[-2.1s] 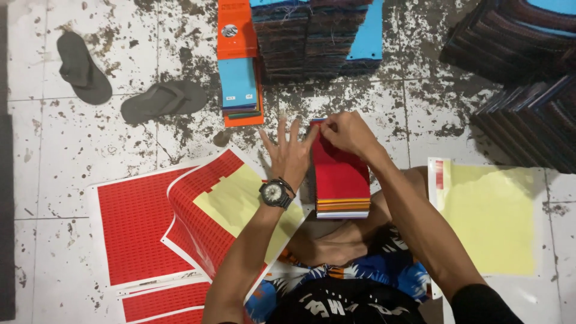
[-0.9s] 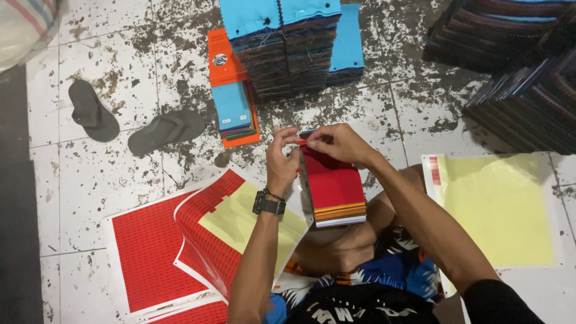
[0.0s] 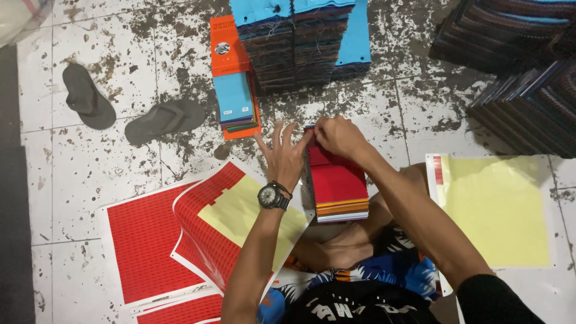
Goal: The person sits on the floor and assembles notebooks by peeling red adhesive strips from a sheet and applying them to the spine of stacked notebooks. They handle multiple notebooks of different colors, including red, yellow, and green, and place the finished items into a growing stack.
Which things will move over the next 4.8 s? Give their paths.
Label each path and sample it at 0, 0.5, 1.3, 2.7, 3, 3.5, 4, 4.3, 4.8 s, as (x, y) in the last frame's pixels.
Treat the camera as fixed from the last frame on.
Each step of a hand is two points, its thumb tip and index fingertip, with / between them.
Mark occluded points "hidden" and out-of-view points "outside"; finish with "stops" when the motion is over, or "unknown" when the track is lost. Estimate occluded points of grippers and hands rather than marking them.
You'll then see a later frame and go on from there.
left hand: (296, 144)/(309, 136) (287, 148)/(291, 120) (289, 147)/(301, 128) (293, 145)/(294, 115) (298, 142)/(301, 120) (294, 150)/(304, 136) (298, 149)/(309, 138) (290, 146)/(298, 128) (296, 125)/(304, 116)
right hand: (317, 138)/(319, 135) (316, 129)/(324, 133) (321, 135)/(318, 135) (315, 142)/(312, 140) (316, 141)/(316, 142) (317, 134)/(318, 136) (320, 134)/(324, 123) (319, 127)/(325, 132) (320, 156)/(317, 148)

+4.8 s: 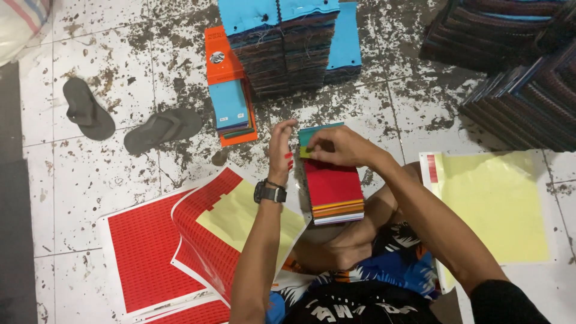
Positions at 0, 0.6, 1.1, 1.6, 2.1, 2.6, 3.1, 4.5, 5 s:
small red sticker: (288, 156) (304, 150) (306, 135) hidden hidden hidden hidden hidden hidden
small red sticker: (290, 165) hidden hidden hidden hidden (301, 157) (305, 137) hidden hidden
small red sticker: hidden hidden hidden hidden hidden hidden hidden (286, 169) (300, 159)
left hand: (289, 128)/(296, 119) (286, 126)/(284, 123) (287, 147)/(297, 139) (292, 150)/(302, 138) (280, 144)/(285, 127) (293, 121)/(309, 110) (279, 132)/(280, 126) (282, 131)/(286, 120) (287, 123)/(293, 118)
right hand: (313, 157)/(310, 149) (310, 151)/(310, 154) (312, 138)/(311, 141) (317, 134)/(312, 124) (313, 130)/(320, 133) (307, 156)/(303, 152) (312, 139)/(311, 142) (317, 155)/(316, 151) (306, 159)/(304, 160)

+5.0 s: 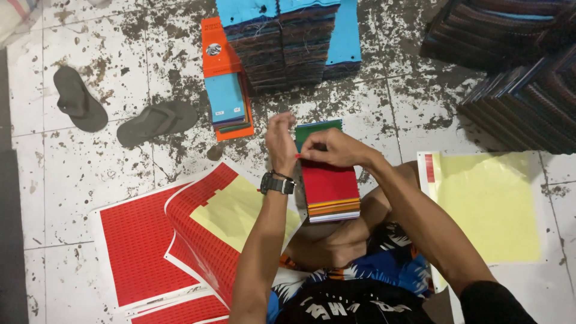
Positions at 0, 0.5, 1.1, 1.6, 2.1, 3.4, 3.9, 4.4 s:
small red sticker: (298, 156) (303, 132) hidden hidden hidden hidden hidden hidden
left hand: (285, 118)/(291, 113) (281, 143)/(291, 136) (292, 151)/(302, 135) (285, 148)/(291, 135) (291, 148)/(303, 139) (298, 148)/(303, 137) (287, 151)/(290, 145) (300, 220)/(302, 224)
right hand: (304, 156)/(302, 157) (309, 132)/(311, 135) (317, 131)/(314, 122) (315, 126)/(322, 132) (324, 165)/(314, 137) (330, 209)/(327, 196) (327, 206)/(324, 189) (327, 206)/(326, 191)

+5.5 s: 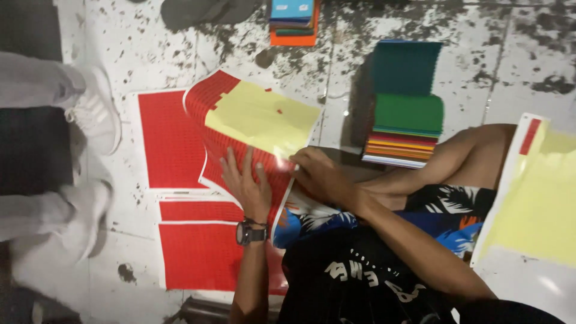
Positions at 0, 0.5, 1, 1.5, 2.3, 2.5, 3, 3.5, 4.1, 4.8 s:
curled, partly peeled red sticker sheet: (250, 144) (251, 138) (249, 139) (254, 140) (254, 134) (255, 134) (254, 133) (257, 133) (260, 132) (261, 129)
left hand: (259, 163)/(252, 148) (287, 176)/(285, 155) (290, 175)/(294, 155) (293, 167)/(290, 165) (296, 174)/(290, 154) (297, 172)/(282, 154) (290, 167)/(283, 152) (289, 174)/(256, 146) (288, 170)/(265, 143) (288, 170)/(272, 143)
right hand: (292, 169)/(291, 160) (294, 170)/(293, 156) (296, 164)/(295, 154) (304, 173)/(294, 159) (294, 165)/(297, 162) (298, 158)/(302, 156) (296, 163)/(294, 157) (296, 173)/(295, 164) (294, 157)/(295, 152) (296, 158)/(297, 158)

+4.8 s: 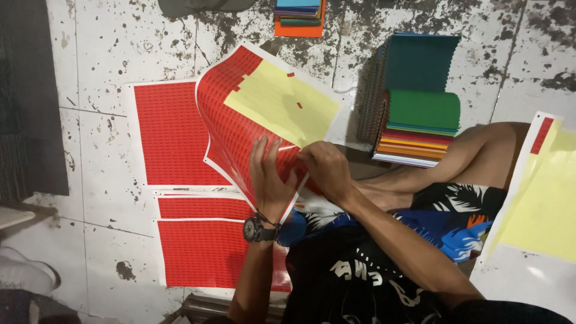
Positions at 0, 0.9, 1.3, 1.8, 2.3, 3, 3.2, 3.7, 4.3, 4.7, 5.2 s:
small red sticker: hidden hidden hidden (282, 106) (423, 83) (399, 48) (396, 48) (397, 46) hidden hidden hidden
small red sticker: hidden hidden hidden (303, 103) (384, 27) hidden hidden hidden (386, 30) (396, 50) (397, 48)
small red sticker: hidden hidden hidden (323, 123) (418, 28) hidden hidden hidden hidden hidden hidden
left hand: (293, 167)/(278, 139) (287, 157)/(269, 138) (288, 160)/(270, 136) (281, 132)/(279, 110) (407, 58)/(416, 84) (373, 70)/(382, 58) (369, 70)/(386, 54) (376, 67)/(393, 53) (364, 63)/(379, 14) (375, 65)/(399, 25) (362, 59)/(383, 34)
right hand: (302, 154)/(302, 155) (297, 155)/(301, 147) (296, 155)/(302, 153) (308, 174)/(322, 149) (436, 89)/(434, 80) (408, 53)/(403, 54) (405, 54)/(399, 55) (416, 53)/(415, 28) (408, 75)/(411, 64) (406, 62)/(404, 56) (406, 54)/(401, 56)

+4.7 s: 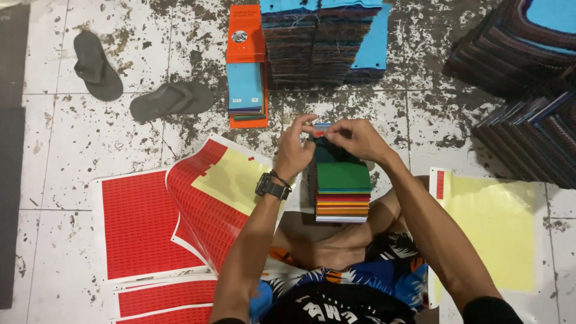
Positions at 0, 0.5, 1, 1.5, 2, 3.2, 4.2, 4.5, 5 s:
small red sticker: hidden hidden hidden (306, 129) (316, 137) hidden hidden hidden hidden
left hand: (307, 145)/(317, 118) (298, 142)/(309, 124) (308, 139)/(318, 134) (295, 141)/(304, 116) (303, 143)/(317, 118) (307, 142)/(318, 134) (293, 144)/(306, 129) (302, 140)/(304, 111) (296, 139)/(304, 118)

